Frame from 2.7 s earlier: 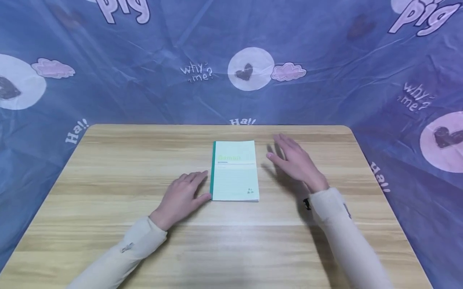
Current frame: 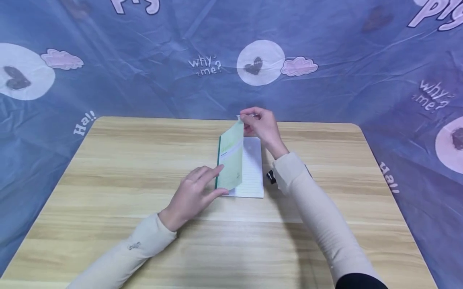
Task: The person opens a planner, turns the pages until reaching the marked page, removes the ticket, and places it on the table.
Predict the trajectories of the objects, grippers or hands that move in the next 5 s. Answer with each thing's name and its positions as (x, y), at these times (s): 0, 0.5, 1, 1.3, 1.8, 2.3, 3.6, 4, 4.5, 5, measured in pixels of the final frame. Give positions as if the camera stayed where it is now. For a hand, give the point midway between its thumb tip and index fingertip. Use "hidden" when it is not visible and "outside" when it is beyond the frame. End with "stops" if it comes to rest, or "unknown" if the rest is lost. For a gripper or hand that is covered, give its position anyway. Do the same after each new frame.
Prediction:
light green notebook planner: (238, 164) (238, 163) (239, 164) (238, 164) (226, 162) (218, 164) stops
left hand: (230, 181) (237, 178) (227, 176) (217, 175) (188, 176) (172, 186) (171, 190) (172, 190) (172, 190) (175, 174)
right hand: (245, 115) (236, 112) (249, 118) (258, 137) (259, 140) (258, 141) (259, 136) (254, 129) (244, 119) (234, 118)

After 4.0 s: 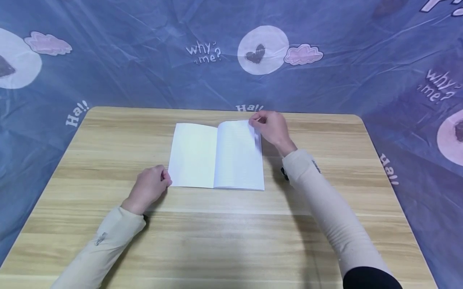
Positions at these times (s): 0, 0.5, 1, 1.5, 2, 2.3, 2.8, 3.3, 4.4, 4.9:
left hand: (171, 183) (170, 183) (174, 167) (205, 169) (185, 174) (171, 179) (171, 186) (170, 186) (168, 184) (170, 179)
right hand: (255, 121) (244, 110) (234, 109) (236, 108) (248, 116) (257, 123) (259, 129) (259, 127) (242, 106) (237, 103)

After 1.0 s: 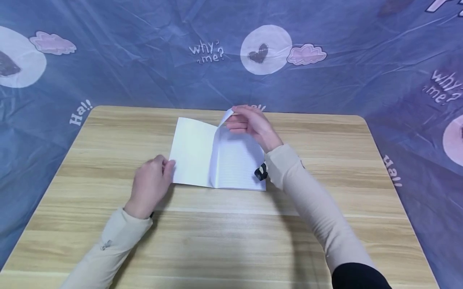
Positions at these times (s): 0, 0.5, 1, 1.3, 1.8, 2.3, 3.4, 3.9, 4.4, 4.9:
left hand: (176, 167) (207, 169) (187, 173) (173, 178) (173, 185) (172, 185) (170, 183) (172, 178) (227, 168) (216, 166)
right hand: (237, 109) (238, 108) (250, 116) (259, 123) (261, 129) (262, 127) (244, 105) (240, 102) (235, 101) (238, 99)

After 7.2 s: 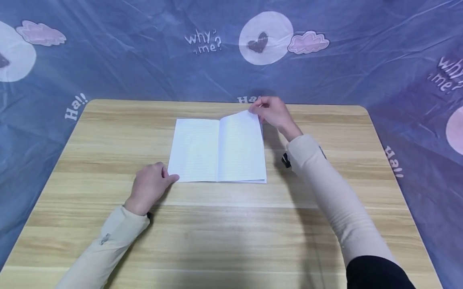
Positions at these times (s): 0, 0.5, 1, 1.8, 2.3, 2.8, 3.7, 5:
left hand: (173, 181) (173, 181) (196, 163) (186, 172) (171, 180) (171, 184) (170, 185) (203, 167)
right hand: (255, 109) (240, 100) (233, 97) (250, 109) (257, 122) (260, 122) (248, 110) (231, 101)

